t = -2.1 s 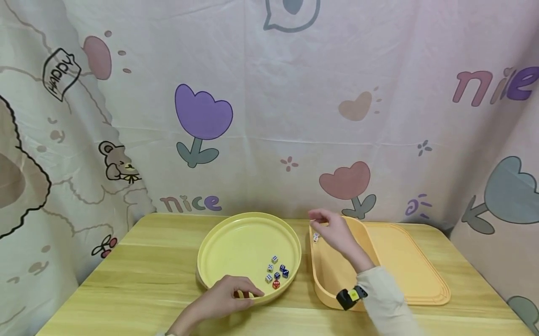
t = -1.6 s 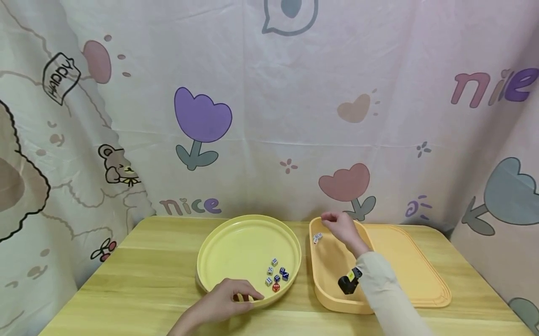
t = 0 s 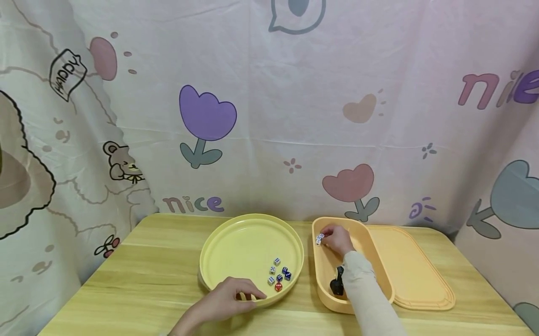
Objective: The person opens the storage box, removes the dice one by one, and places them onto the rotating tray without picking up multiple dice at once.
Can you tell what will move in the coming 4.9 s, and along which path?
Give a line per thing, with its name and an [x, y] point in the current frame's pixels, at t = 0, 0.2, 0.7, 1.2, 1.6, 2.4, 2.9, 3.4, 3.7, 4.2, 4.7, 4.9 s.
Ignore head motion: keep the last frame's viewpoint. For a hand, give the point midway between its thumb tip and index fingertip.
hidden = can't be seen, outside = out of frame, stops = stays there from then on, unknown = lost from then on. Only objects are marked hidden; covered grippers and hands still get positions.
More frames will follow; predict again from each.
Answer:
white die: [322, 236] [322, 236] [329, 239] [331, 225] [314, 233] [287, 243] [289, 244] [289, 252] stops
right hand: [318, 241] [317, 241] [325, 242] [324, 228] [310, 238] [282, 245] [283, 247] [286, 244] [292, 241] [310, 232] [318, 219] [319, 216]

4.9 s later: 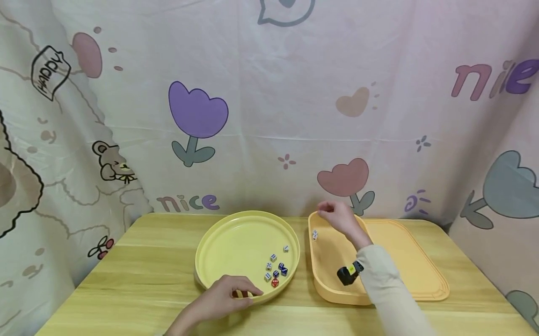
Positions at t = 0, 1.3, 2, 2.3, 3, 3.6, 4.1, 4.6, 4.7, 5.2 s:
white die: [314, 237] [314, 237] [318, 234] [320, 224] [301, 226] [282, 247] [276, 253] [262, 265] stops
right hand: [315, 212] [311, 242] [314, 238] [315, 230] [297, 231] [276, 251] [270, 257] stops

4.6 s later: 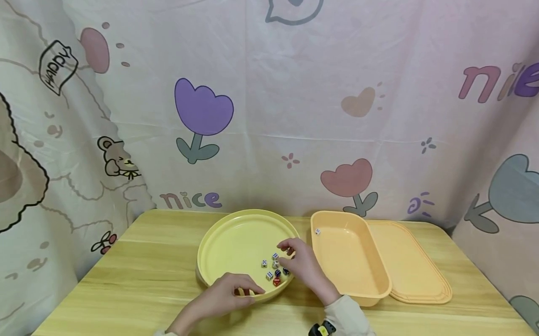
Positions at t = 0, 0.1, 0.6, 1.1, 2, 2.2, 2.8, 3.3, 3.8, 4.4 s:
white die: [318, 231] [318, 231] [318, 231] [318, 231] [318, 231] [318, 231] [318, 231] [318, 233] [321, 233] [330, 219]
right hand: [272, 256] [274, 256] [274, 256] [284, 243] [314, 212] [315, 218] [314, 231] [314, 238] [318, 238] [325, 223]

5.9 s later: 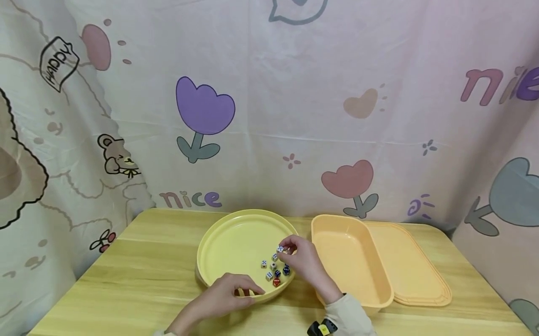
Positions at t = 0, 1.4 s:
white die: [280, 249] [289, 256]
right hand: [274, 254] [284, 241]

